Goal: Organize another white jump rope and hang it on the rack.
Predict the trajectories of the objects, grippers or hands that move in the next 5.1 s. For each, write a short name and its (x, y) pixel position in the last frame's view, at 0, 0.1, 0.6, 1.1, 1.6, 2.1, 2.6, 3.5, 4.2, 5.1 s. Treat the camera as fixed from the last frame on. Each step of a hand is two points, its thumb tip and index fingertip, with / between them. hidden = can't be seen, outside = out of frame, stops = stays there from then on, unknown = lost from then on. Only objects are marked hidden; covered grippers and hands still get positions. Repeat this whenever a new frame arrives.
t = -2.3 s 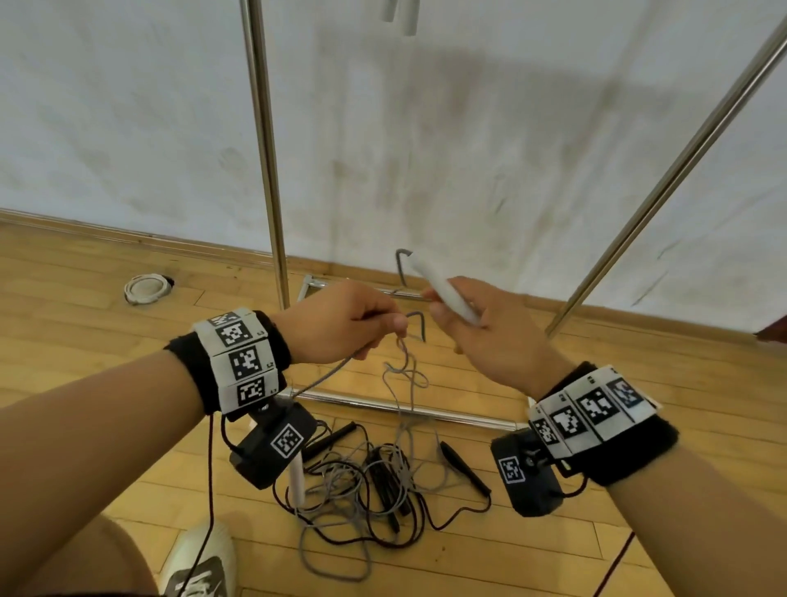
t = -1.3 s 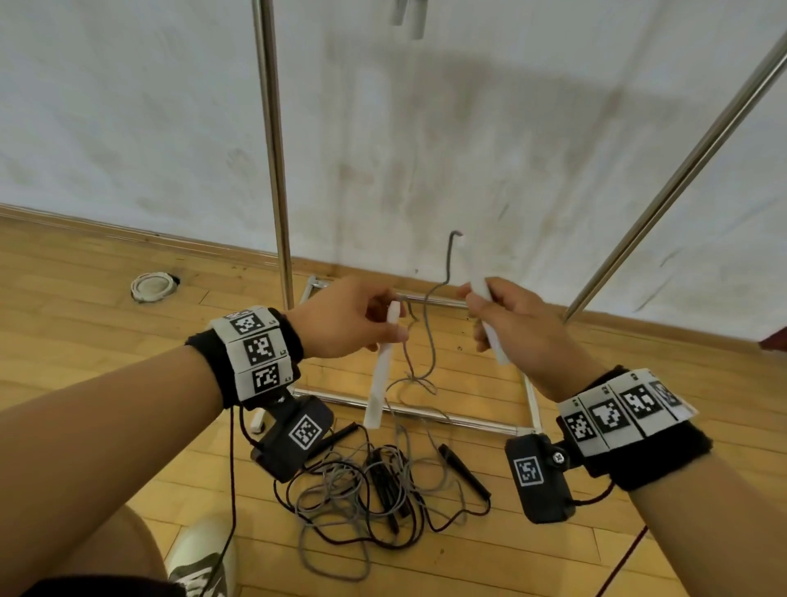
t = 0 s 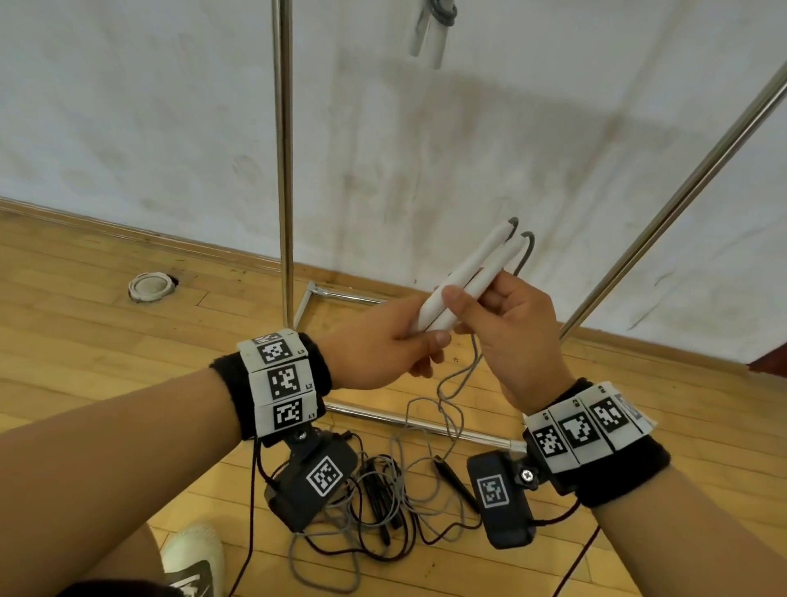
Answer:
white-handled jump rope with gray cord: (465, 278) (469, 276) (466, 271) (405, 237) (432, 260) (455, 270) (442, 262) (443, 426) (409, 348) (460, 344)
left hand: (448, 333)/(449, 336) (445, 328)/(443, 338) (434, 314)/(436, 325) (387, 264)/(381, 281) (411, 293)/(406, 307) (451, 302)/(444, 330) (438, 295)/(421, 325) (425, 439)/(390, 435) (408, 359)/(377, 370) (438, 368)/(408, 376)
right hand: (451, 289)/(452, 282) (451, 287)/(453, 283) (485, 294)/(480, 284) (512, 283)/(504, 286) (452, 315)/(438, 300) (441, 329)/(438, 326) (439, 347)/(425, 340) (440, 382)/(453, 397) (411, 366)/(421, 367) (427, 385)/(422, 402)

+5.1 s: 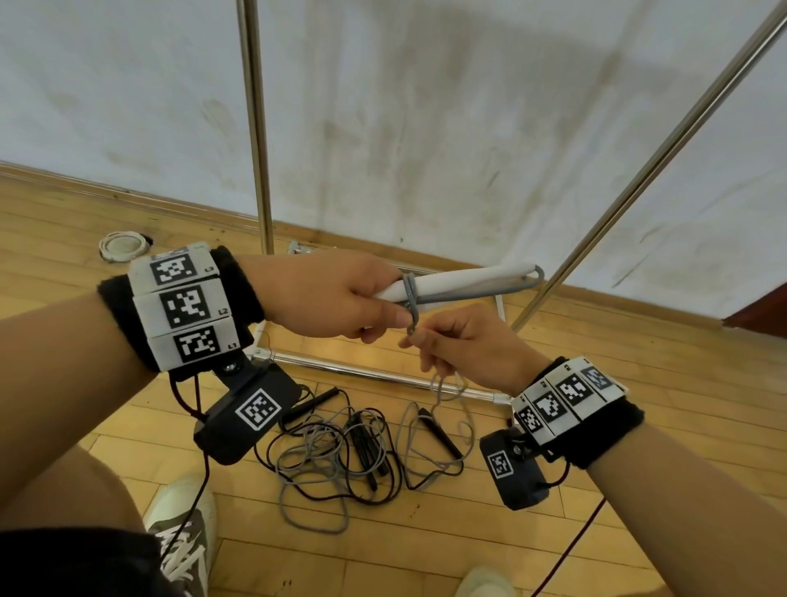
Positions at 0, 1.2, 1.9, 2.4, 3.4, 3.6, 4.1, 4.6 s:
white-handled jump rope with gray cord: (440, 287) (411, 284) (445, 306) (435, 382) (414, 277) (429, 286) (412, 247) (430, 259)
left hand: (417, 311)/(387, 321) (396, 300)/(375, 312) (419, 322)/(397, 333) (406, 391)/(381, 392) (401, 297)/(379, 310) (409, 307)/(386, 322) (400, 271)/(384, 286) (408, 285)/(392, 300)
right hand: (406, 330)/(402, 347) (405, 308)/(408, 308) (423, 338)/(424, 363) (422, 349)/(444, 366) (422, 327)/(405, 329) (420, 328)/(416, 338) (440, 314)/(418, 319) (429, 318)/(431, 334)

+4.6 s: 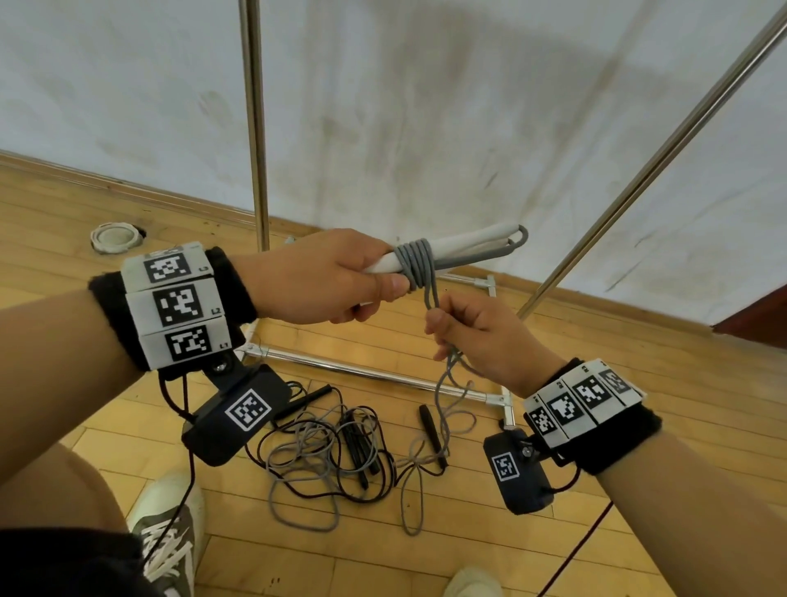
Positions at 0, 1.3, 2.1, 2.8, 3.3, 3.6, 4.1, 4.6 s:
white-handled jump rope with gray cord: (428, 256) (401, 378) (403, 283) (423, 284) (417, 354) (399, 346) (396, 271) (410, 280)
left hand: (405, 281)/(388, 296) (382, 388)/(352, 386) (391, 298)/(366, 306) (401, 299)/(381, 310) (394, 362)/(365, 367) (380, 356)/(353, 359) (380, 286)/(357, 299) (389, 293)/(367, 306)
right hand: (426, 315)/(427, 332) (417, 328)/(425, 347) (409, 312)/(410, 330) (434, 324)/(419, 333) (435, 344)/(447, 348) (437, 317)/(446, 327) (431, 296)/(432, 292) (425, 311)/(408, 325)

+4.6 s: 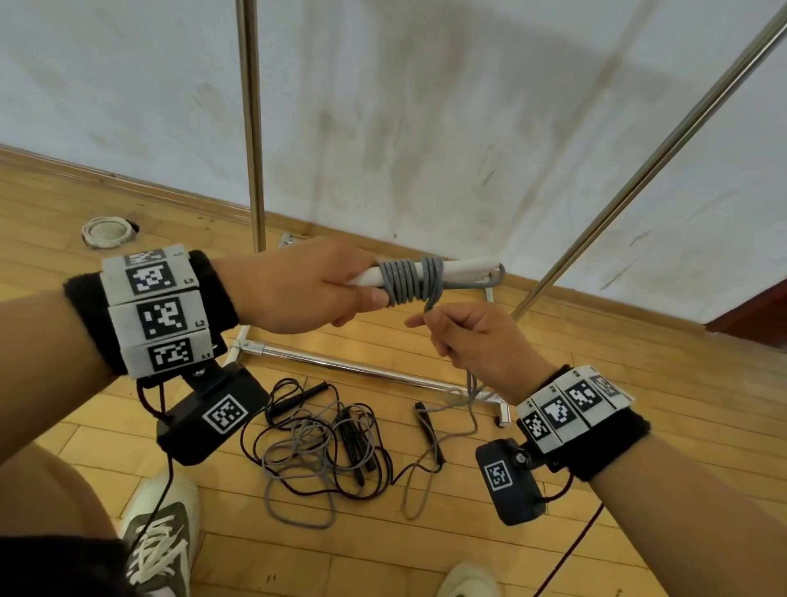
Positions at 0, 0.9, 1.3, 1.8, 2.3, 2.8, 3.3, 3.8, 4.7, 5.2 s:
white-handled jump rope with gray cord: (409, 278) (389, 331) (395, 265) (407, 277) (401, 341) (383, 284) (402, 265) (408, 303) (394, 312) (415, 253)
left hand: (388, 292)/(367, 305) (365, 340)/(338, 343) (375, 278)/(351, 289) (381, 290)/(362, 301) (373, 348)/(349, 351) (359, 296)/(334, 301) (375, 280)/(355, 293) (377, 313)/(358, 323) (370, 325)/(351, 327) (394, 269)/(375, 280)
right hand: (424, 310)/(407, 323) (446, 296)/(431, 319) (434, 289)/(421, 303) (430, 311)/(419, 326) (432, 322)/(450, 326) (447, 295)/(426, 289) (430, 289)/(414, 319) (442, 318)/(445, 329) (441, 296)/(427, 298) (441, 274)/(428, 293)

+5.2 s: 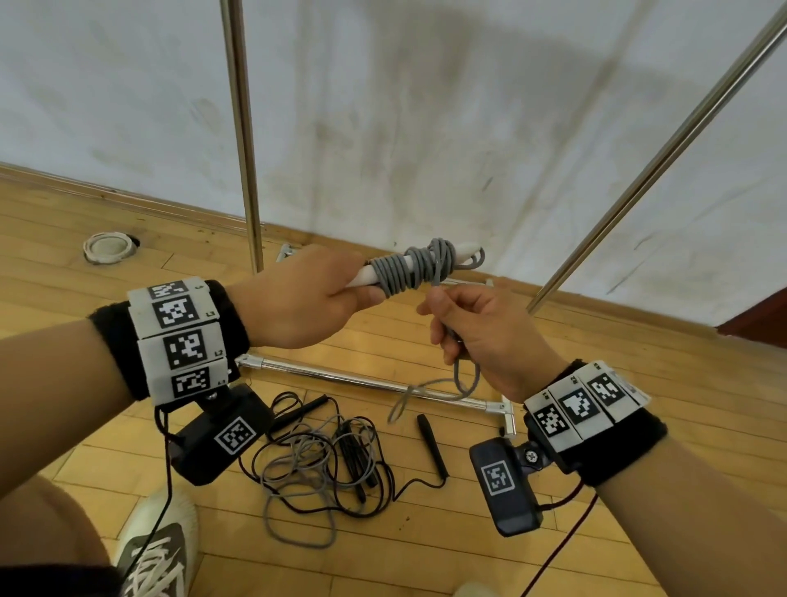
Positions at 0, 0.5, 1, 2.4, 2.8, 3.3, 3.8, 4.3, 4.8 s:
white-handled jump rope with gray cord: (405, 270) (408, 290) (407, 363) (406, 266) (423, 282) (420, 363) (388, 303) (411, 225) (419, 246)
left hand: (384, 287)/(364, 299) (381, 306)/(361, 322) (377, 373)/(352, 375) (384, 279)/(364, 294) (396, 299)/(385, 314) (388, 369)/(362, 371) (368, 316)/(346, 326) (387, 252)/(370, 274) (395, 265)/(381, 297)
right hand: (431, 292)/(419, 311) (442, 328)/(426, 315) (439, 358)/(459, 354) (437, 294)/(421, 311) (437, 316)/(421, 340) (437, 350)/(467, 351) (430, 297)/(415, 292) (434, 246)/(426, 265) (448, 259)/(446, 232)

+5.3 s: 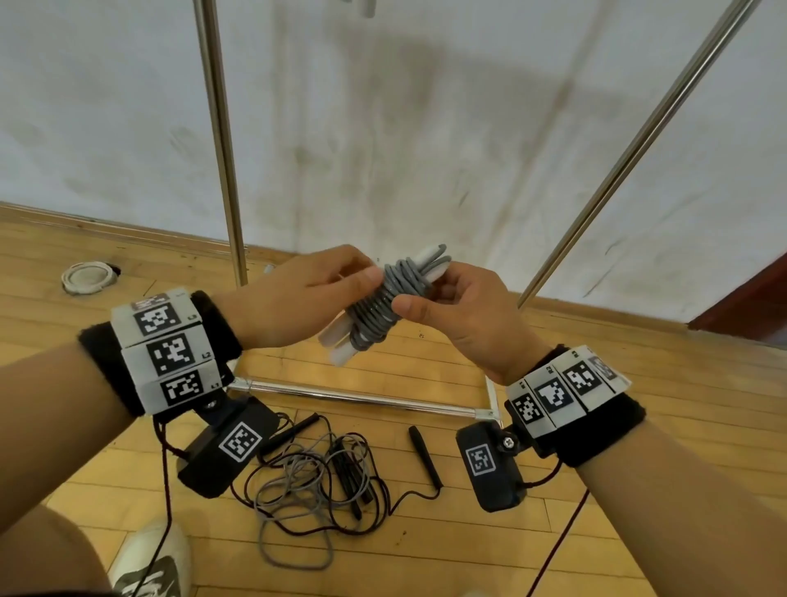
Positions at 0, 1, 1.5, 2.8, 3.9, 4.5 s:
white-handled jump rope with gray cord: (385, 303) (343, 308) (347, 301) (345, 303) (357, 291) (351, 317)
left hand: (386, 266)/(383, 283) (377, 287)/(365, 299) (371, 303)/(349, 309) (385, 303)/(377, 313) (386, 272)/(384, 286) (390, 289)/(384, 300)
right hand: (398, 305)/(399, 278) (401, 294)/(400, 283) (380, 308)/(390, 284) (393, 312)/(386, 286) (397, 258)/(390, 266) (408, 243)/(400, 247)

